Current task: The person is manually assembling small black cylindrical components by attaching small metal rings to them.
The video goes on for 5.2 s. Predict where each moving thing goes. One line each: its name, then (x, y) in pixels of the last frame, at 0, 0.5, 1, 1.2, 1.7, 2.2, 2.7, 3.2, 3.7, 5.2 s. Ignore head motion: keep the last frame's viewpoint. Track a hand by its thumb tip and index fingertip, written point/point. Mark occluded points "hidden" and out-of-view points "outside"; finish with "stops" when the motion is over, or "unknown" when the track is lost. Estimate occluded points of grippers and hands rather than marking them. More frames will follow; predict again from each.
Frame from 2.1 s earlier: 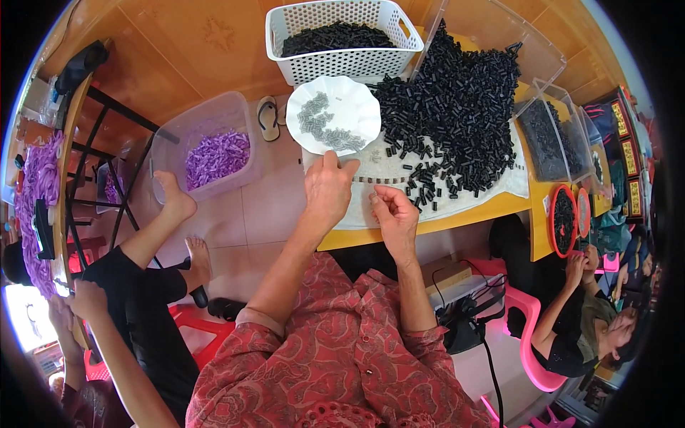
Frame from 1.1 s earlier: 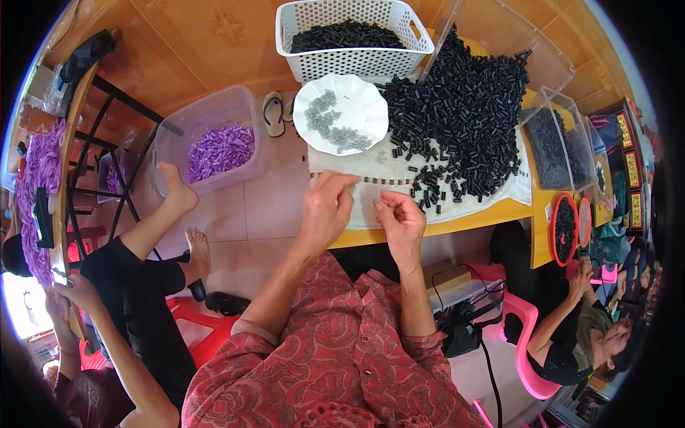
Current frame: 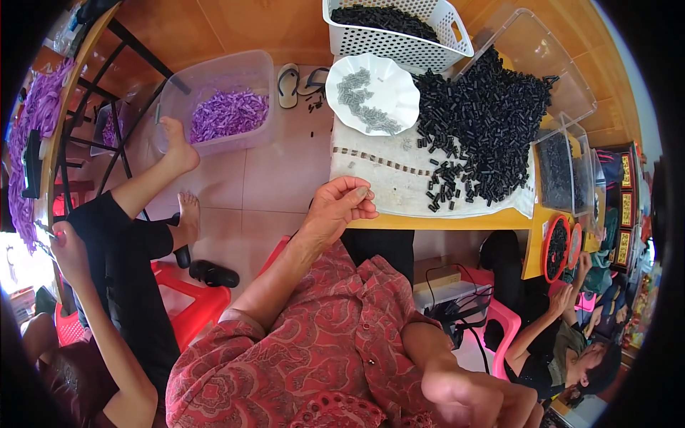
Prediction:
tangled clump of small metal springs: (364, 193) (359, 191) (365, 200) (359, 195) (352, 182) (345, 169) (349, 173) (356, 186) (357, 195) (356, 197)
left hand: (359, 189)/(366, 185) (354, 189)/(359, 183) (360, 196)/(363, 190) (357, 195)/(360, 188) (372, 180)/(374, 174) (336, 173)/(338, 167) (344, 174)/(340, 170) (347, 186)/(349, 182) (353, 194)/(355, 189) (349, 195)/(357, 189)
right hand: outside (382, 207)/(388, 195) (372, 200)/(373, 194) (382, 192)/(384, 188) (389, 166)/(389, 160) (400, 179)/(401, 173) (377, 186)/(377, 178) (361, 189)/(360, 188) (366, 190)/(362, 196) (370, 192)/(362, 199)

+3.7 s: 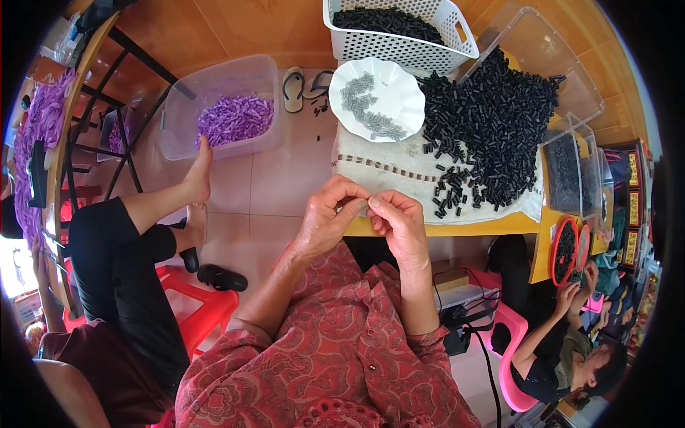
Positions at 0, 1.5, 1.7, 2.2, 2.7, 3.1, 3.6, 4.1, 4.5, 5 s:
right hand: (375, 199)/(371, 204) (379, 200)/(372, 207) (376, 202)/(371, 207) (373, 204)/(372, 199) (377, 205)/(377, 201) (375, 209)/(374, 202) (370, 212)/(369, 200) (371, 211)/(372, 203) (370, 214)/(372, 208) (368, 218)/(374, 214)

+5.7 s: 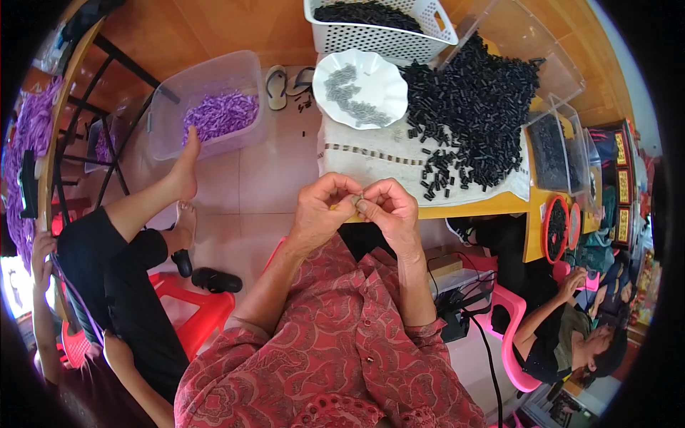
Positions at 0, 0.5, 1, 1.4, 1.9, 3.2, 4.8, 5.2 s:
tangled clump of small metal springs: (358, 200) (361, 206) (368, 198) (363, 195) (340, 177) hidden hidden hidden
left hand: (355, 199)/(357, 190) (361, 202)/(362, 196) (364, 205)/(369, 190) (362, 201)/(363, 188) (339, 180)/(345, 171) (368, 191)/(363, 186) stops
right hand: (361, 201)/(368, 197) (365, 202)/(369, 202) (371, 193)/(374, 191) (370, 191)/(369, 187) (392, 184)/(390, 179) (391, 191)/(391, 186) (405, 165)/(406, 160) (405, 150)/(404, 139)

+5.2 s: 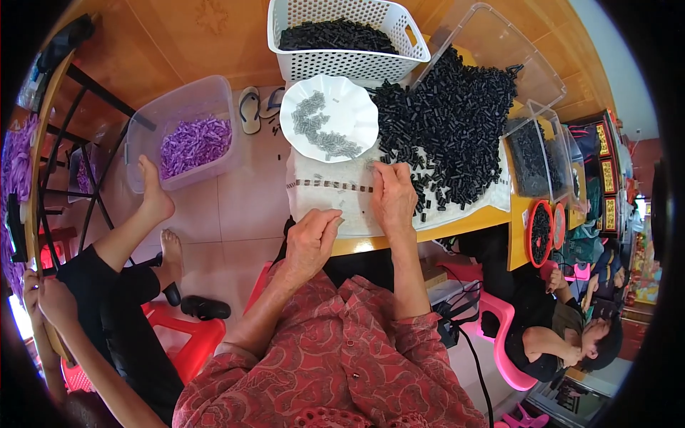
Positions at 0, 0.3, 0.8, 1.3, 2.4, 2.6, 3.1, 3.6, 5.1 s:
right hand: (378, 177)/(377, 166) (375, 173)/(375, 164) (380, 174)/(382, 166) (379, 173)/(381, 170) (350, 226)/(352, 217) (350, 232)/(352, 222) (347, 230)/(350, 220) (344, 229)/(345, 219) (377, 170)/(377, 165)

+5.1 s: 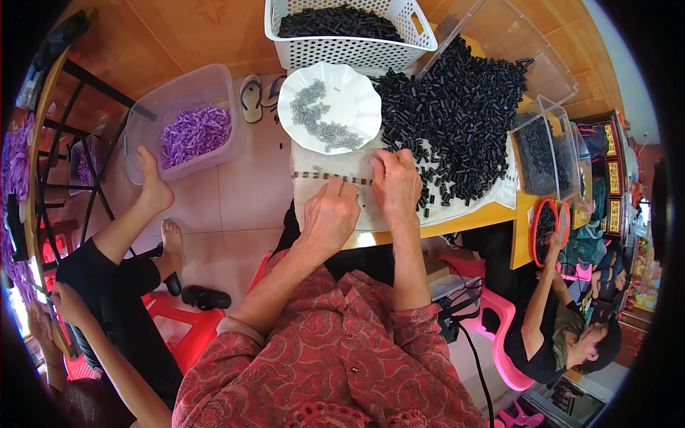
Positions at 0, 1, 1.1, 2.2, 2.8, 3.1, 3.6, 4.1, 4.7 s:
tangled clump of small metal springs: hidden (364, 199) (364, 200) (355, 228) (354, 233) (351, 232) (351, 234) (349, 233) (350, 225)
left hand: (351, 201)/(351, 197) (357, 199)/(359, 195) (357, 200)/(359, 196) (350, 231)/(351, 224) (348, 234)/(351, 226) (346, 233)/(349, 226) (346, 233)/(349, 228) (345, 232)/(348, 226) (342, 226)/(348, 222)
right hand: (379, 162)/(379, 156) (367, 202)/(373, 195) (366, 203)/(372, 196) (363, 229)/(361, 223) (360, 231)/(360, 226) (358, 231)/(359, 227) (357, 232)/(361, 228) (354, 233)/(358, 229) (354, 227)/(356, 218)

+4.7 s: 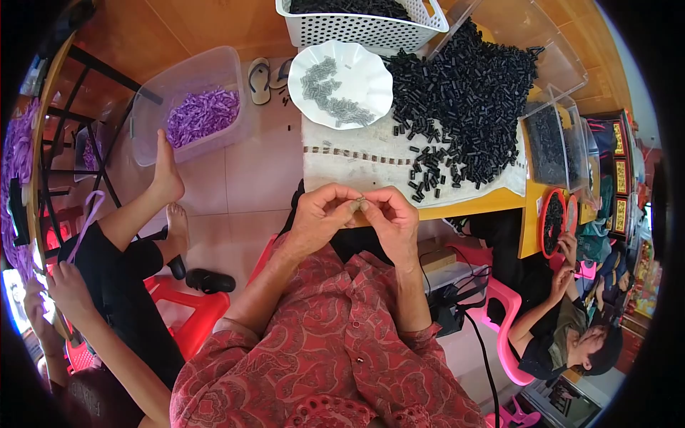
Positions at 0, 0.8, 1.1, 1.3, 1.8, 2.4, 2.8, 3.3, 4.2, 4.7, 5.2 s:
tangled clump of small metal springs: (360, 202) (359, 203) (358, 205) (361, 207) (360, 204) (357, 204) (357, 205) (359, 205) (343, 183) hidden hidden
left hand: (352, 204)/(357, 199) (354, 204)/(358, 201) (353, 206)/(356, 202) (354, 207)/(358, 204) (354, 205)/(360, 203) (352, 205)/(351, 197) (351, 204)/(350, 196) (355, 207)/(358, 207) (340, 182)/(341, 181) (339, 175)/(343, 166) (339, 183)/(338, 174)
right hand: (364, 205)/(366, 195) (368, 204)/(367, 203) (366, 206)/(368, 205) (368, 207)/(368, 204) (367, 208)/(365, 200) (364, 206)/(363, 201) (364, 204)/(363, 201) (366, 207)/(368, 202) (374, 187)/(375, 181) (375, 188)/(374, 184) (418, 166)/(420, 159)

